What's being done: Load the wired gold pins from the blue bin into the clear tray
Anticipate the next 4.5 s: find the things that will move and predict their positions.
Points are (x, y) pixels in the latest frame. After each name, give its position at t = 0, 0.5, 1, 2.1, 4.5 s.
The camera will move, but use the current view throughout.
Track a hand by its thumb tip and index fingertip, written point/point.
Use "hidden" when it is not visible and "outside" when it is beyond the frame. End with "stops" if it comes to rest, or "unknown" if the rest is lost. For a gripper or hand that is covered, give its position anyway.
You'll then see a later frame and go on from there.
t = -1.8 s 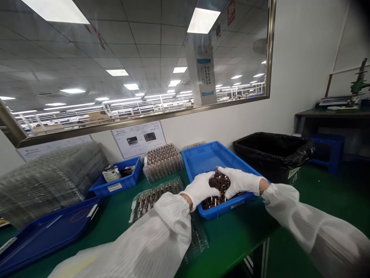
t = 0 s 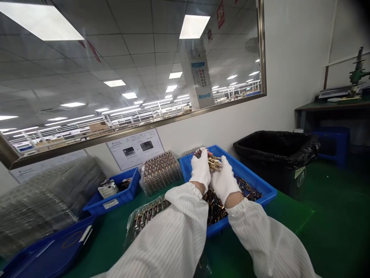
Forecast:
bunch of wired gold pins: (213, 162) (214, 164) (215, 163) (210, 171) (212, 171)
left hand: (208, 151)/(210, 153) (209, 149)/(208, 151) (216, 158)/(217, 156) (200, 133)/(206, 131) (212, 158)/(211, 155)

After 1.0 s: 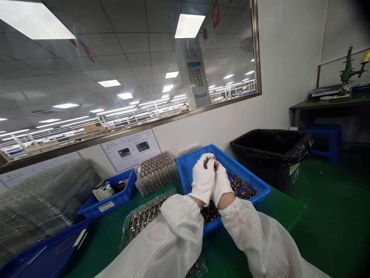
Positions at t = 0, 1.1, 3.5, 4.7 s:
bunch of wired gold pins: (210, 163) (206, 171) (208, 171) (178, 215)
left hand: (211, 158)/(213, 156) (195, 133)/(201, 131) (208, 158)/(207, 155) (153, 200)/(173, 230)

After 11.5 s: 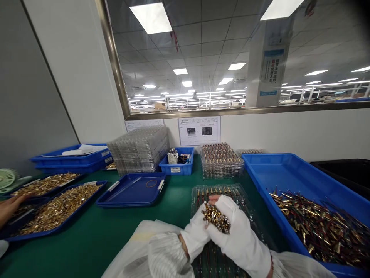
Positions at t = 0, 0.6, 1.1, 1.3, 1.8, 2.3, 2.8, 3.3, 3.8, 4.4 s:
bunch of wired gold pins: (216, 218) (216, 226) (217, 225) (219, 216) (215, 213) (213, 205) (219, 209) (222, 210) (227, 214) (230, 224)
left hand: (219, 220)/(221, 211) (218, 206)/(229, 210) (218, 211)/(221, 214) (223, 217)/(226, 216) (227, 212)/(228, 213) (229, 213)/(226, 208) (232, 225)/(236, 223) (235, 228)/(238, 225) (239, 233)/(240, 231) (243, 240)/(246, 249)
right hand: (212, 226)/(208, 204) (216, 234)/(207, 213) (214, 234)/(207, 212) (216, 223)/(209, 209) (224, 209)/(215, 198) (229, 203)/(219, 191) (249, 188)/(226, 187) (237, 191)/(225, 187) (237, 191)/(223, 190) (229, 202)/(220, 196)

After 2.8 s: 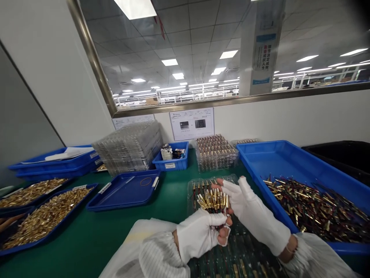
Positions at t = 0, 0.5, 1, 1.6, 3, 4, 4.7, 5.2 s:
bunch of wired gold pins: (213, 202) (216, 203) (221, 207) (224, 217) (202, 190) (174, 174) stops
left hand: (226, 217)/(230, 215) (229, 220)/(232, 217) (233, 224)/(235, 222) (237, 231)/(241, 240) (212, 193)/(212, 200) (188, 175)/(185, 182) (186, 177)/(184, 181) (188, 178)/(185, 184)
right hand: (242, 179)/(220, 180) (230, 183)/(218, 180) (230, 184)/(217, 183) (222, 195)/(214, 189) (216, 200)/(217, 179) (223, 173)/(221, 168) (228, 180)/(230, 180) (224, 174)/(224, 172)

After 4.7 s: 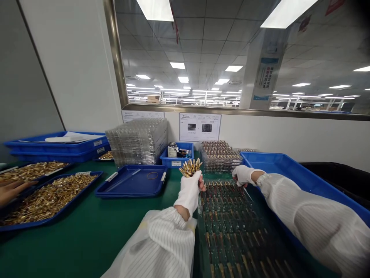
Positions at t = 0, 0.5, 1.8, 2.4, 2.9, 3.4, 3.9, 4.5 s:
bunch of wired gold pins: (191, 168) (192, 170) (209, 176) (210, 178) (196, 169) (189, 167) (193, 168) (201, 173)
left hand: (203, 172)/(199, 176) (205, 173)/(201, 179) (219, 181)/(215, 182) (219, 183)/(216, 185) (205, 174)/(204, 177) (199, 171)/(198, 174) (203, 174)/(202, 176) (209, 178)/(210, 182)
right hand: (233, 182)/(235, 183) (230, 175)/(230, 175) (219, 182)/(215, 177) (220, 178)/(218, 173) (225, 167)/(223, 165) (207, 192)/(204, 195) (216, 190)/(208, 189) (218, 194)/(212, 195)

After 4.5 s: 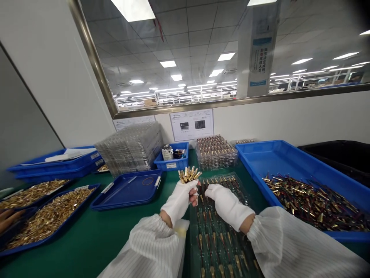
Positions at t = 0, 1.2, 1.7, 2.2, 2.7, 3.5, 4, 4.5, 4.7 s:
bunch of wired gold pins: (189, 175) (200, 182) (202, 184) (200, 182) stops
left hand: (198, 180)/(199, 184) (208, 184)/(205, 192) (210, 187)/(208, 190) (208, 186)/(206, 190) stops
right hand: (210, 194)/(205, 195) (207, 189)/(207, 178) (211, 183)/(208, 180) (222, 173)/(219, 170) (219, 190)/(217, 192) (230, 184)/(228, 183) (236, 183)/(233, 180) (234, 191)/(232, 186) (235, 192)/(233, 185)

